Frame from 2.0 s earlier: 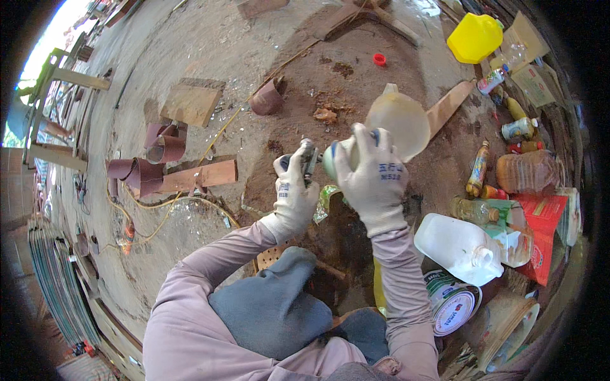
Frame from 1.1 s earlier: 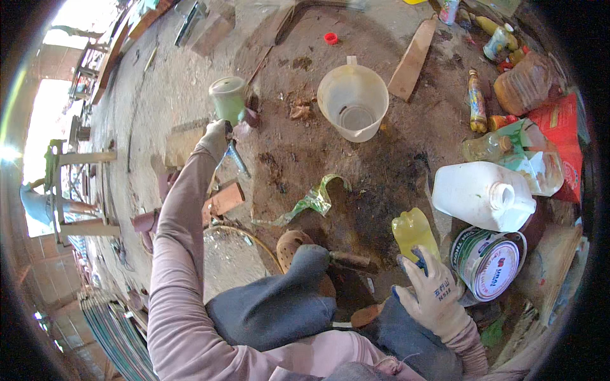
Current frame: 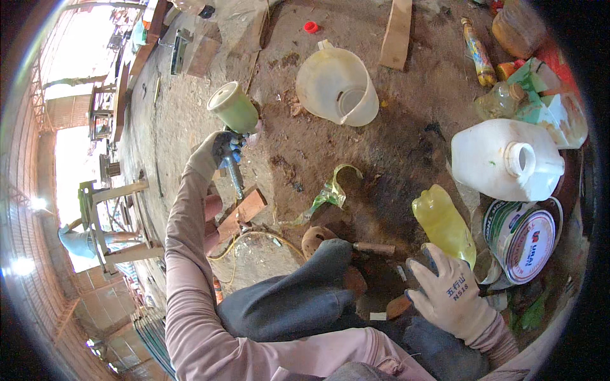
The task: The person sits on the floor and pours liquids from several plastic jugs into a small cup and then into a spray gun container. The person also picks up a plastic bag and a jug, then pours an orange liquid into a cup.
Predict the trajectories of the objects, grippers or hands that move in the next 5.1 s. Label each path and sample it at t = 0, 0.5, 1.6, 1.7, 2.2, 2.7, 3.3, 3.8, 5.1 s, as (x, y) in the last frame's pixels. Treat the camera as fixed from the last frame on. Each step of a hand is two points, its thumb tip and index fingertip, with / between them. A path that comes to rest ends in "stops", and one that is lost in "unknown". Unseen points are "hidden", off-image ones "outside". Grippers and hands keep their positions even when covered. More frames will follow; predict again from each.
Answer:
spray gun with pale plastic cup: (238, 124) (240, 128) (232, 118) (252, 133) (254, 131) (246, 125) (267, 129) (304, 128) (471, 53)
round cream spray cup lid: (222, 96) (226, 100) (216, 94) (242, 99) (245, 97) (235, 95) (266, 99) (335, 100) (502, 33)
left hand: (229, 136)/(236, 136) (234, 137)/(243, 141) (233, 129)/(241, 133) (242, 134)/(248, 141) (234, 128)/(242, 135) (236, 134)/(244, 138) (256, 138)/(248, 129) (290, 140)/(277, 118) (454, 69)/(446, 61)
right hand: (413, 295)/(415, 263) (409, 300)/(412, 270) (406, 304)/(407, 276) (406, 303)/(408, 275) (409, 304)/(410, 274) (405, 308)/(406, 279) (393, 233)/(407, 185) (346, 162)/(380, 85) (478, 38)/(513, 29)

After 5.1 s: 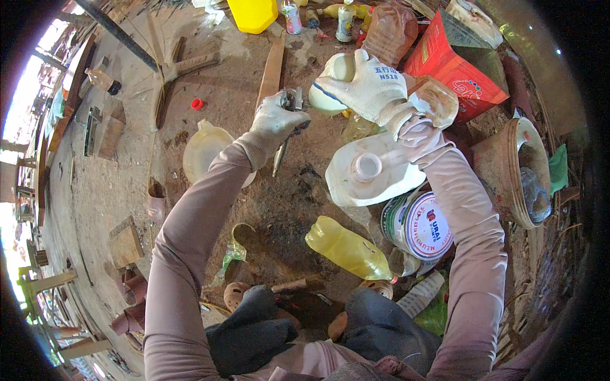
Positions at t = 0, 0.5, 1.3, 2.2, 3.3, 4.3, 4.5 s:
spray gun with pale plastic cup: (319, 98) (312, 133) (318, 118) (317, 97) (324, 74) (314, 89) (315, 97)
round cream spray cup lid: (345, 69) (335, 115) (348, 100) (391, 90) (491, 185) (481, 185) (479, 182)
left hand: (307, 116)/(301, 112) (290, 137)/(291, 127) (295, 130)/(291, 123) (293, 106)/(296, 93) (304, 87)/(301, 62) (304, 99)/(307, 90) (299, 98)/(299, 80)
right hand: (319, 85)/(359, 59) (335, 147)/(326, 84) (359, 129)/(324, 73) (402, 93)/(369, 65) (490, 195)/(501, 171) (481, 194)/(489, 170) (479, 193)/(486, 167)

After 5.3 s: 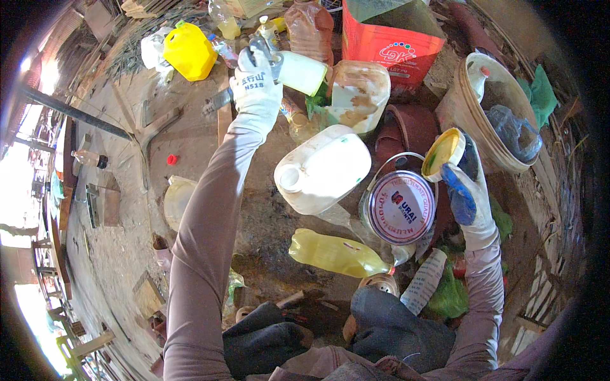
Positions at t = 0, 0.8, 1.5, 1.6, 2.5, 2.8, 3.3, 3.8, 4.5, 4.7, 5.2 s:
spray gun with pale plastic cup: (288, 70) (279, 77) (238, 186) (241, 193) (254, 239) (254, 237) (255, 236) (256, 236) (261, 230) (267, 228) (263, 218)
round cream spray cup lid: (443, 154) (406, 211) stops
white plastic jug with handle: (322, 170) (322, 170) (325, 182) (322, 184) (282, 198) (285, 190) (303, 172) (307, 168) (302, 178) (300, 184) (327, 167)
left hand: (276, 80)/(253, 46) (270, 85)/(256, 78) (225, 202)/(216, 189) (228, 210)/(218, 196) (248, 260)/(234, 248) (250, 257)/(233, 248) (253, 254)/(233, 245) (253, 253)/(238, 244) (257, 251)/(240, 241) (259, 250)/(244, 236) (257, 240)/(241, 221)
right hand: (445, 166)/(452, 131) (404, 229)/(408, 184) (330, 180)/(304, 156) (326, 183)/(299, 158) (258, 217)/(265, 204) (266, 214)/(265, 207) (280, 214)/(285, 208) (283, 214)/(288, 206) (283, 207)/(285, 201) (292, 193)/(275, 184) (354, 155)/(338, 124)

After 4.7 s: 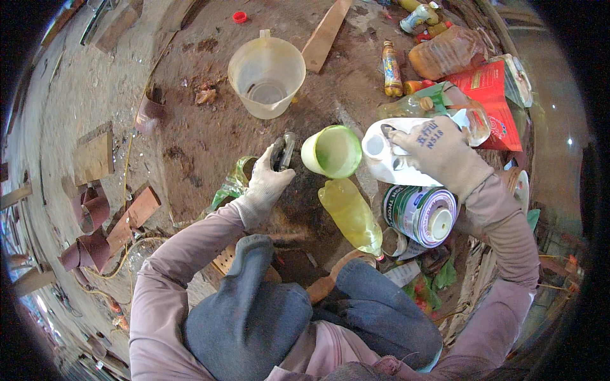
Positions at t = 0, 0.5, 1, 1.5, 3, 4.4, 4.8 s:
spray gun with pale plastic cup: (312, 154) (325, 144) (356, 114) (453, 69) (458, 64) stops
white plastic jug with handle: (412, 151) (417, 151) (432, 153) stops
left hand: (291, 171)/(273, 145) (305, 161)/(293, 130) (332, 123)/(332, 114) (444, 55)/(439, 58) (454, 52)/(450, 55) (459, 56)/(455, 55) (462, 57)/(458, 56)
right hand: (406, 154)/(391, 133) (445, 163)/(451, 134) (446, 232)/(465, 210) (422, 245)/(438, 228) (436, 239)/(447, 229) stops

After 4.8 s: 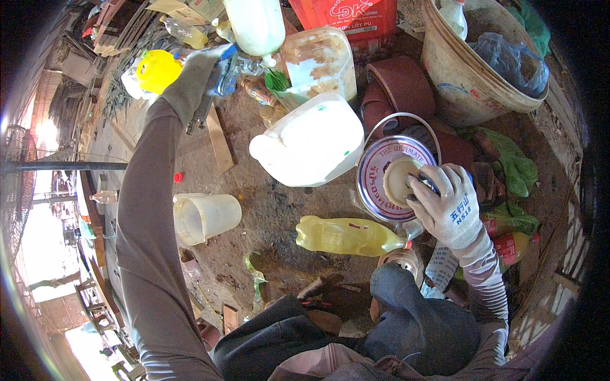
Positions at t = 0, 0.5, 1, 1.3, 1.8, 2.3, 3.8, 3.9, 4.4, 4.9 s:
spray gun with pale plastic cup: (254, 43) (256, 44) (256, 45) (256, 46) (255, 47) (248, 88) (245, 240) (241, 241) (239, 228) (243, 236)
round cream spray cup lid: (404, 181) (404, 181) (404, 181) (403, 182) (406, 184) (422, 155) (252, 249) (246, 250) (242, 227) (247, 246)
left hand: (236, 42)/(242, 39) (234, 46)/(240, 42) (233, 48)/(238, 43) (231, 49)/(237, 44) (229, 54)/(235, 49) (227, 112)/(225, 95) (244, 253)/(232, 228) (241, 251)/(230, 228) (241, 241)/(227, 222) (241, 241)/(236, 215)
right hand: (414, 202)/(414, 181) (414, 201)/(414, 180) (417, 196)/(418, 168) (405, 208)/(401, 162) (405, 209)/(397, 165) (418, 180)/(423, 115) (280, 269)/(231, 252) (275, 271)/(228, 254) (256, 243)/(217, 215) (264, 255)/(228, 251)

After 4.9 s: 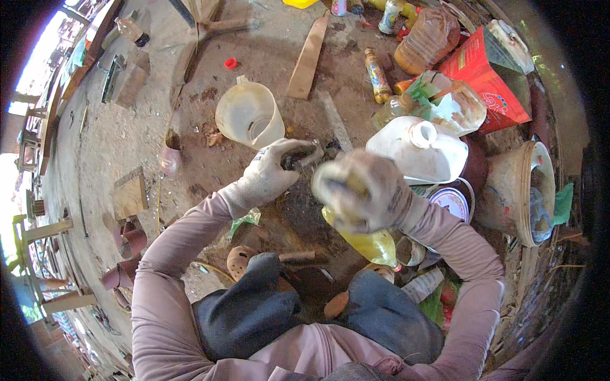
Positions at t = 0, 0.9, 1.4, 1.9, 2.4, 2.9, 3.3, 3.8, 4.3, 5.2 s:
spray gun with pale plastic cup: (321, 174) (334, 136) (231, 70) (239, 50) (318, 38) (335, 44) (332, 40) (345, 77) (333, 73) (345, 73)
round cream spray cup lid: (348, 190) (355, 101) (207, 6) outside outside outside outside (354, 33) (340, 35) (354, 32)
left hand: (297, 174)/(312, 147) (313, 138)/(311, 118) (248, 80)/(255, 80) (243, 59)/(274, 54) (325, 45)/(346, 57) (337, 55)/(352, 65) (307, 49)/(321, 53) (321, 74)/(325, 80) (320, 95)/(319, 91) (328, 74)/(328, 80)
right hand: (339, 207)/(328, 181) (333, 113)/(344, 86) (465, 107)/(461, 81) (443, 137)/(448, 114) (445, 139)/(447, 122) (420, 128)/(424, 120) (485, 119)/(480, 109) (478, 166)/(473, 151) (465, 187)/(463, 176) (451, 223)/(455, 209)

